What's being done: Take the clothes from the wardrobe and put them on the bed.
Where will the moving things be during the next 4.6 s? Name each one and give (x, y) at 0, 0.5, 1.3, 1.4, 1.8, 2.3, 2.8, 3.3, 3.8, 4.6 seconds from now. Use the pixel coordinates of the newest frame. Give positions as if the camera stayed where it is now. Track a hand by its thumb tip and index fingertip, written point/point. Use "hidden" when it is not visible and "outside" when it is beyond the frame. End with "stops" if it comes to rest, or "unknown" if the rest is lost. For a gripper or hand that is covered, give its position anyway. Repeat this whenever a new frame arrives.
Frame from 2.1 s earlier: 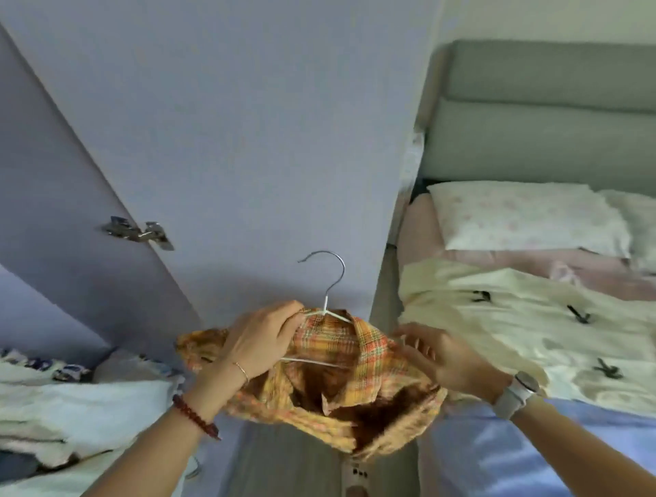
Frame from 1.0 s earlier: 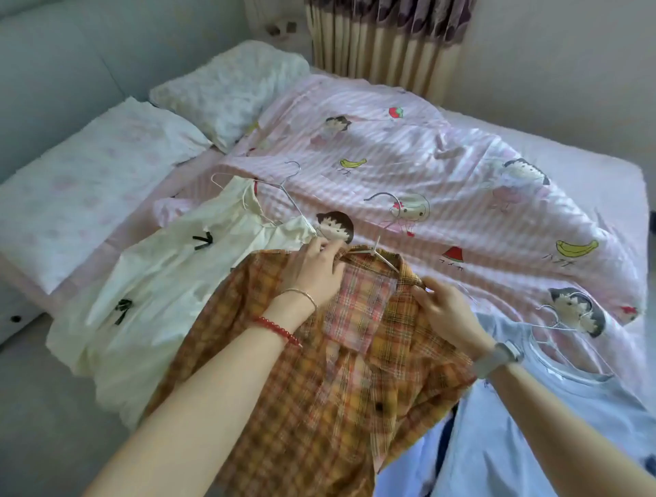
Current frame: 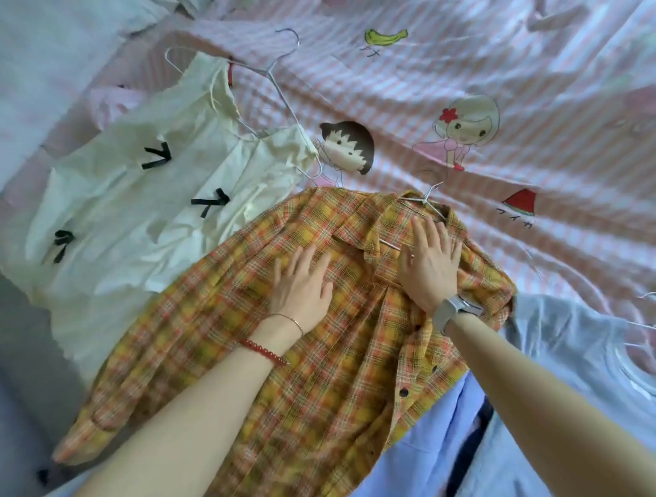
left hand: (330, 274)/(327, 242) outside unknown
right hand: (404, 245)/(416, 215) outside unknown

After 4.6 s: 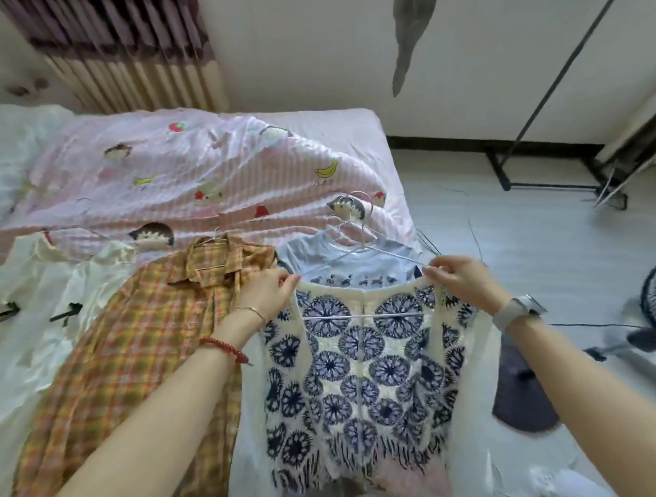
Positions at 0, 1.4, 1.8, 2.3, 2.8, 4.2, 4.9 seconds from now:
blue and white crochet cardigan on hanger: (364, 379) (320, 310) (320, 310) hidden hidden hidden hidden
left hand: (298, 270)/(288, 292) (261, 276)/(251, 254) outside unknown
right hand: (422, 268)/(421, 272) (297, 259)/(299, 241) outside unknown

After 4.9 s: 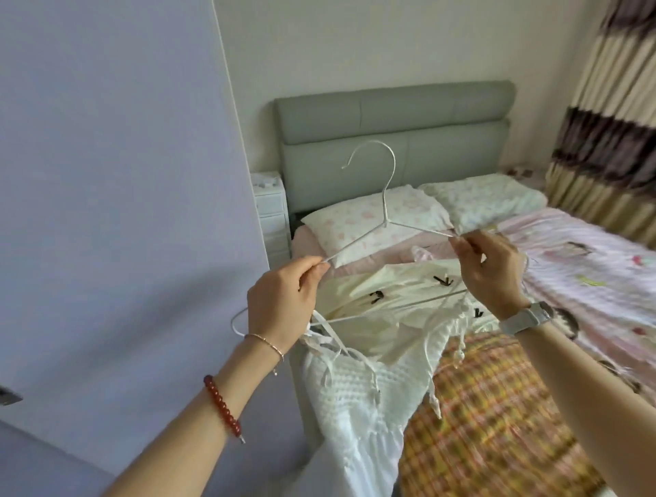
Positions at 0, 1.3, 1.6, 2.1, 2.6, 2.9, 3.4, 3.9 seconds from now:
white strappy dress on hanger: (364, 420) (458, 215) (469, 274) (434, 327) (426, 320) stops
left hand: (323, 260)/(323, 260) (473, 127)/(470, 100) (477, 217)/(475, 203) (459, 283)/(461, 267) (462, 293)/(464, 281) (417, 286)/(413, 277) (319, 391)/(312, 384) outside
right hand: (459, 233)/(459, 250) (619, 101)/(600, 127) (577, 195)/(572, 210) (519, 292)/(514, 295) (498, 291)/(510, 282) (451, 274)/(453, 265) (348, 357)/(338, 357) outside

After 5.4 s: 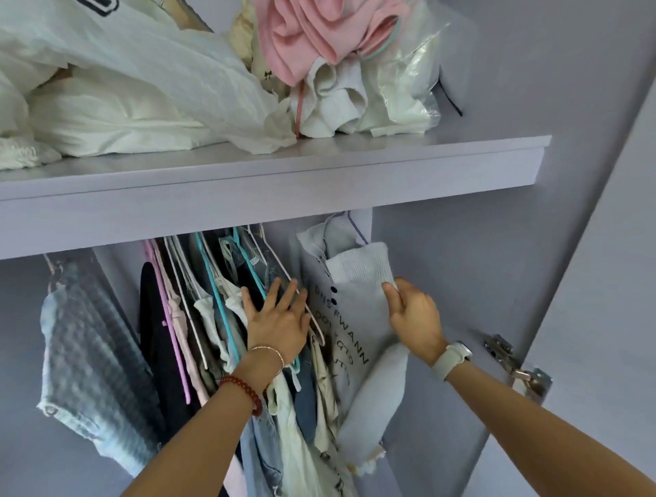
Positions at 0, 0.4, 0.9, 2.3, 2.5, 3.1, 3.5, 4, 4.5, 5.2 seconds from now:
grey lettered sweater on purple hanger: (359, 333) outside outside hidden hidden hidden hidden hidden hidden hidden
beige trousers on hanger: (324, 400) (324, 400) (324, 400) (324, 400) (324, 400) (324, 400) (324, 400) (324, 400) (327, 379) (367, 395)
left hand: (307, 305)/(304, 282) (439, 371)/(432, 337) outside unknown
right hand: (385, 280)/(389, 297) (548, 490)/outside unknown

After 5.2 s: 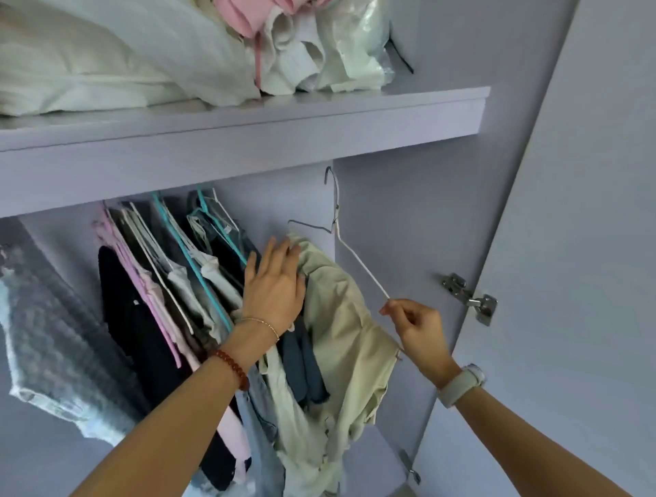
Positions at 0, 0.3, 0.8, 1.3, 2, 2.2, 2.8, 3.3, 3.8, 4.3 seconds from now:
beige trousers on hanger: (343, 338) (422, 463) outside outside outside outside outside outside stops
left hand: (302, 271)/(294, 246) (414, 334)/(406, 326) outside unknown
right hand: (391, 301)/(380, 316) (533, 444)/(530, 480) unknown

